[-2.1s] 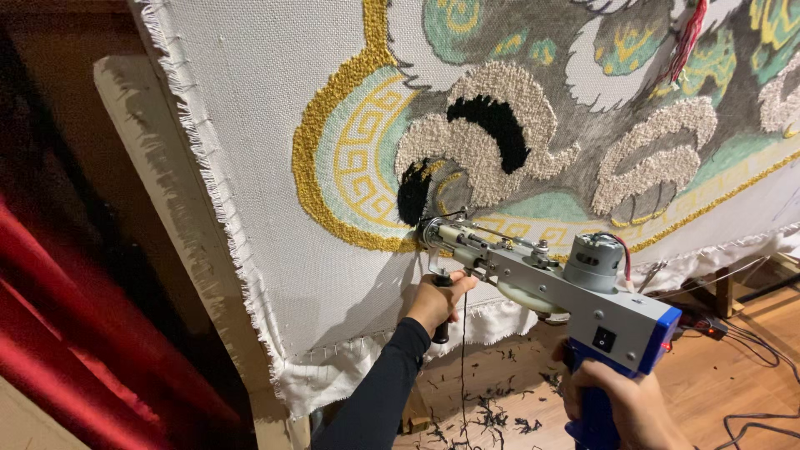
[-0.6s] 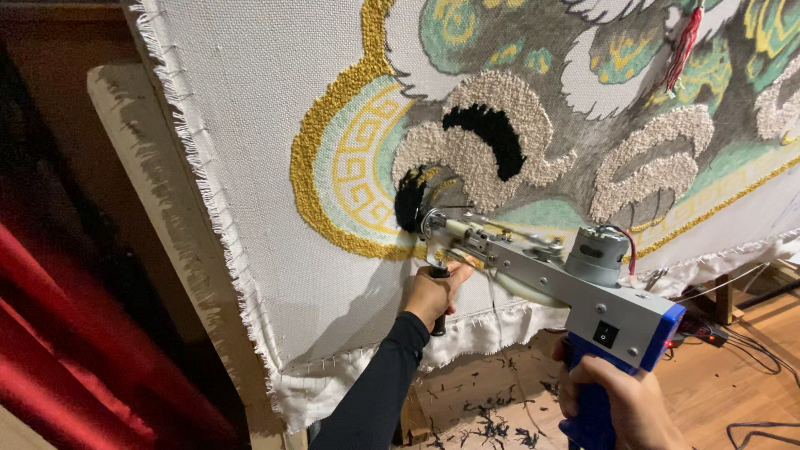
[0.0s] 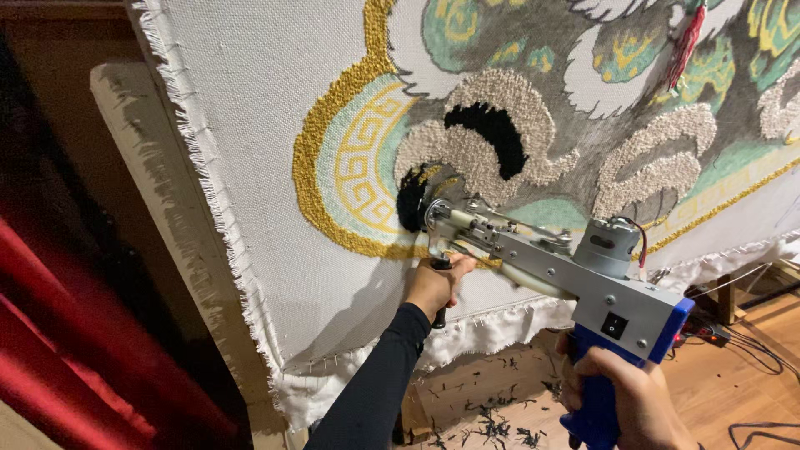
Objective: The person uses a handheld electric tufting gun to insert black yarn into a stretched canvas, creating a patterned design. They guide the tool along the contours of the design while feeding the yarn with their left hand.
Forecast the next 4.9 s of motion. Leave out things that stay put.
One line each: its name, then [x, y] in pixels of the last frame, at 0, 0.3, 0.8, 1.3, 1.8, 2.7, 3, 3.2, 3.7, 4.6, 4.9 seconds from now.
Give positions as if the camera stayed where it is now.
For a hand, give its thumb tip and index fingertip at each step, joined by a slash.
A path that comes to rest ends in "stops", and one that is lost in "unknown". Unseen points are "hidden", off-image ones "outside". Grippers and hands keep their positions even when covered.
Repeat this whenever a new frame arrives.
grey and blue tufting gun: [585, 285] [586, 279] [589, 272] [592, 268] [592, 264] [597, 262] [600, 262] [599, 264] [640, 273] [700, 302] [641, 309]
black yarn strand: [489, 309] [488, 309] [491, 316] [494, 324] [491, 287] hidden hidden hidden hidden [525, 345] [496, 358]
left hand: [472, 263]/[468, 260] [473, 260]/[466, 253] [473, 252]/[467, 246] [473, 245]/[469, 238] [472, 242]/[461, 255] [469, 235]/[470, 229] [474, 235]/[470, 229] [473, 236]/[471, 231] [499, 248]/[492, 235] [527, 276]/[534, 276] [503, 300]/[512, 307]
right hand: [581, 363]/[564, 352] [583, 352]/[560, 333] [586, 345]/[566, 331] [590, 345]/[565, 336] [590, 341]/[564, 331] [586, 335]/[564, 319] [589, 337]/[565, 321] [593, 346]/[568, 334] [651, 359]/[606, 320] [722, 397]/[664, 354] [671, 393]/[623, 360]

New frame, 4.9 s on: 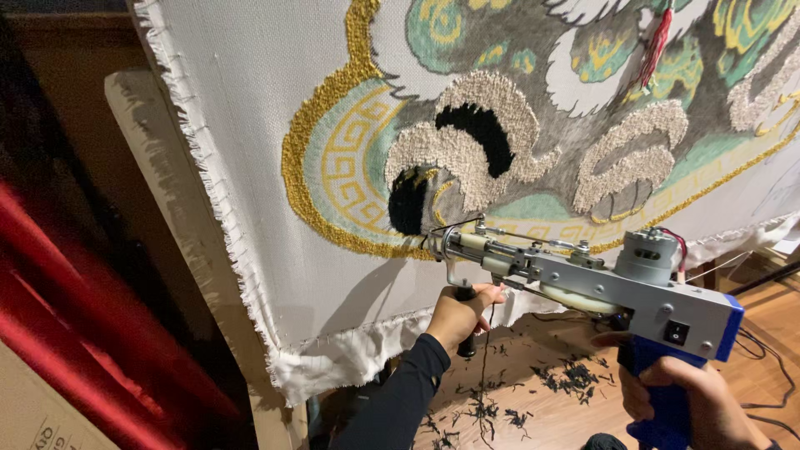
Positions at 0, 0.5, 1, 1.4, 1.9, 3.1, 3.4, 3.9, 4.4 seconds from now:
grey and blue tufting gun: [622, 294] [607, 295] [601, 292] [595, 289] [560, 295] [556, 299] [559, 296] [558, 292] [565, 287]
black yarn strand: [486, 344] [479, 350] [475, 349] [473, 349] [464, 335] [462, 334] [464, 329] [469, 321] [475, 317]
left hand: [492, 288]/[501, 295] [488, 299]/[491, 306] [485, 299]/[486, 306] [483, 296]/[481, 304] [468, 280]/[469, 284] [464, 275]/[466, 273] [460, 268]/[459, 268] [460, 266]/[463, 265] [459, 264]/[458, 256]
right hand: [650, 371]/[606, 342] [632, 372]/[593, 347] [624, 367]/[587, 342] [617, 364]/[581, 340] [562, 355]/[549, 336] [555, 369]/[553, 350] [552, 361]/[549, 346] [553, 360]/[549, 345] [561, 357]/[547, 340]

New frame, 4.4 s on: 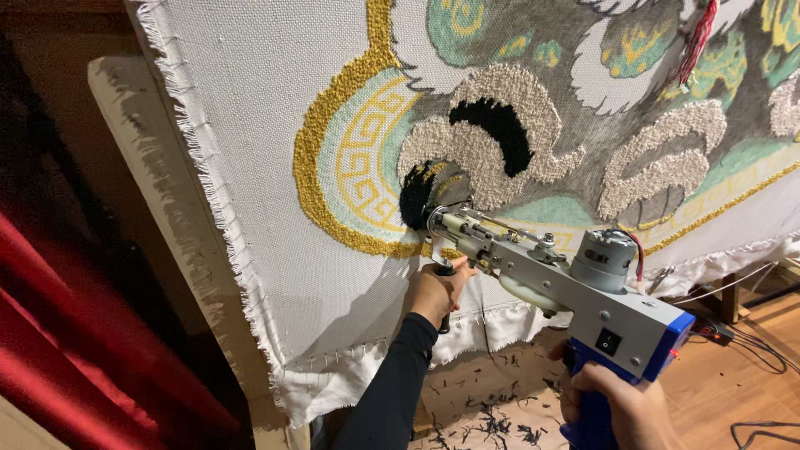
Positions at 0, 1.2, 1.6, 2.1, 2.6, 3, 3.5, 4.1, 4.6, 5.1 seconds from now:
grey and blue tufting gun: [582, 299] [591, 282] [592, 272] [597, 270] [597, 266] [601, 264] [602, 263] [636, 264] [728, 278] [775, 273]
black yarn strand: [484, 325] [484, 310] [485, 301] [485, 288] [486, 276] [512, 298] [485, 284] [515, 302] [545, 322] [554, 340]
left hand: [468, 269]/[466, 261] [472, 254]/[470, 248] [472, 242]/[473, 241] [472, 239]/[476, 239] [471, 235]/[474, 227] [474, 232]/[475, 232] [471, 231]/[473, 225] [498, 240]/[489, 222] [543, 245]/[551, 251] [563, 260]/[571, 271]
right hand: [580, 375]/[563, 355] [584, 353]/[559, 335] [584, 357]/[568, 343] [587, 354]/[569, 338] [591, 351]/[569, 338] [592, 350]/[569, 336] [593, 350]/[570, 333] [643, 357]/[600, 322] [750, 379]/[707, 348] outside/[733, 350]

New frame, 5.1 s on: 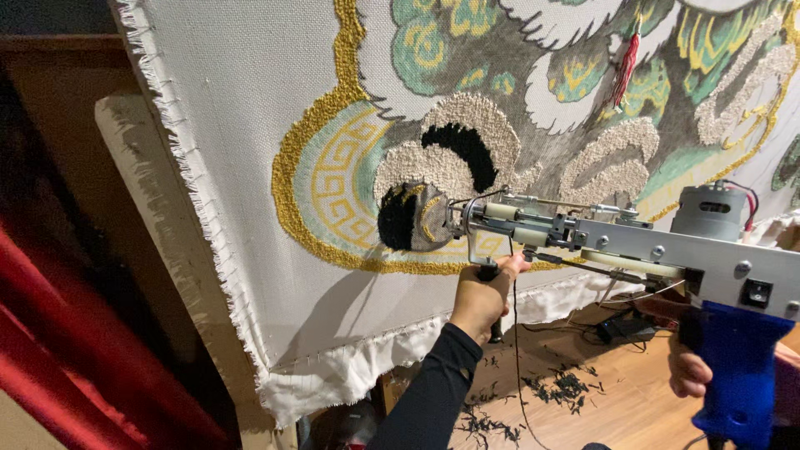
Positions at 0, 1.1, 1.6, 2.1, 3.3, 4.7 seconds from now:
grey and blue tufting gun: [685, 256] [603, 230] [602, 240] [597, 245] [602, 310] [570, 307]
black yarn strand: [516, 331] [483, 289] [488, 287] [511, 328] [460, 366] [438, 378]
left hand: [519, 259]/[528, 269] [447, 235]/[459, 242] [440, 233]/[452, 237] [435, 238]/[448, 244] [477, 298]/[480, 304] [462, 304]/[454, 320]
right hand: [791, 369]/[661, 325] [696, 241]/[694, 226] [698, 65]/[678, 70] [625, 284]/[610, 281] [613, 349]/[600, 361] [574, 341]/[567, 362]

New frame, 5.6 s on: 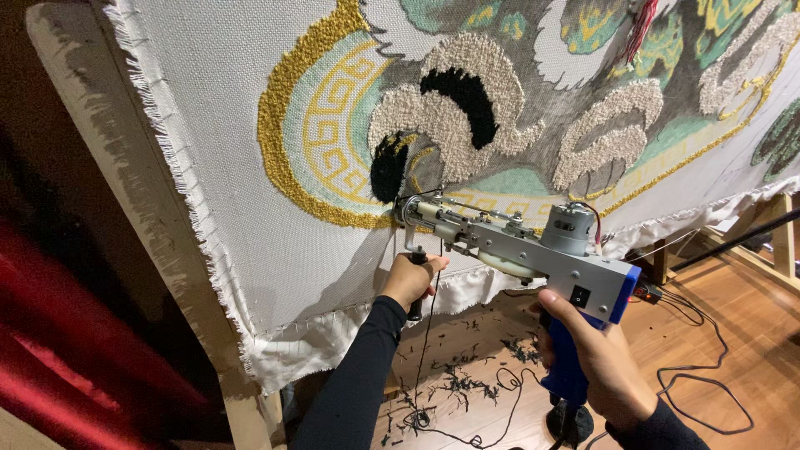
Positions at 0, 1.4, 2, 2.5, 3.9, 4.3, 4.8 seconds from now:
grey and blue tufting gun: [550, 262] [540, 268] [547, 262] [550, 255] [558, 243] [558, 231] [563, 224]
black yarn strand: [428, 328] [427, 315] [435, 304] [453, 293] [439, 287] [442, 282] [488, 280]
left hand: [445, 260]/[444, 265] [441, 242]/[442, 248] [441, 236]/[440, 241] [440, 229]/[443, 231] [443, 216]/[444, 225] [443, 207]/[450, 216] [447, 201]/[451, 209]
right hand: [547, 296]/[546, 314] [532, 306]/[528, 321] [538, 295]/[533, 315] [541, 289]/[535, 308] [546, 281]/[537, 301] [551, 273]/[535, 293] [558, 268]/[541, 289]

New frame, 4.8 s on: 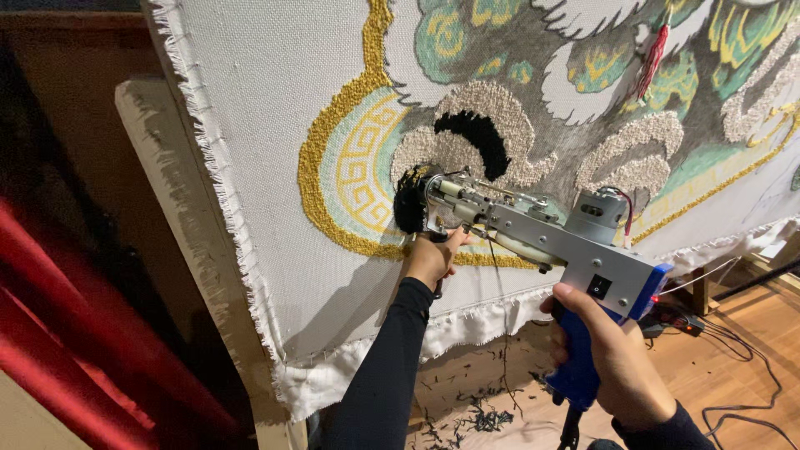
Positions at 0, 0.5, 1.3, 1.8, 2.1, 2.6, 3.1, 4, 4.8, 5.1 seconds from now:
grey and blue tufting gun: [572, 250] [575, 251] [612, 257] [688, 280] [639, 300] [598, 302] [589, 300] [551, 300] stops
black yarn strand: [504, 306] [516, 302] [513, 317] [511, 328] [512, 348] [494, 361] [483, 363] [470, 352] [469, 348] [472, 345]
left hand: [462, 229]/[466, 237] [462, 226]/[469, 232] [489, 245]/[481, 232] [526, 252]/[525, 262] [510, 282]/[513, 286] [495, 299]/[495, 306] [487, 304]/[487, 309] [466, 292]/[463, 297] [463, 286]/[461, 291] [460, 285]/[460, 283]
right hand: [565, 291]/[551, 311] [569, 295]/[550, 309] [625, 309]/[617, 328] [700, 329]/[675, 364] [660, 349]/[650, 367] [611, 341]/[614, 374] [605, 340]/[603, 371] [552, 340]/[540, 347] [543, 335]/[538, 350] [542, 336]/[540, 354]

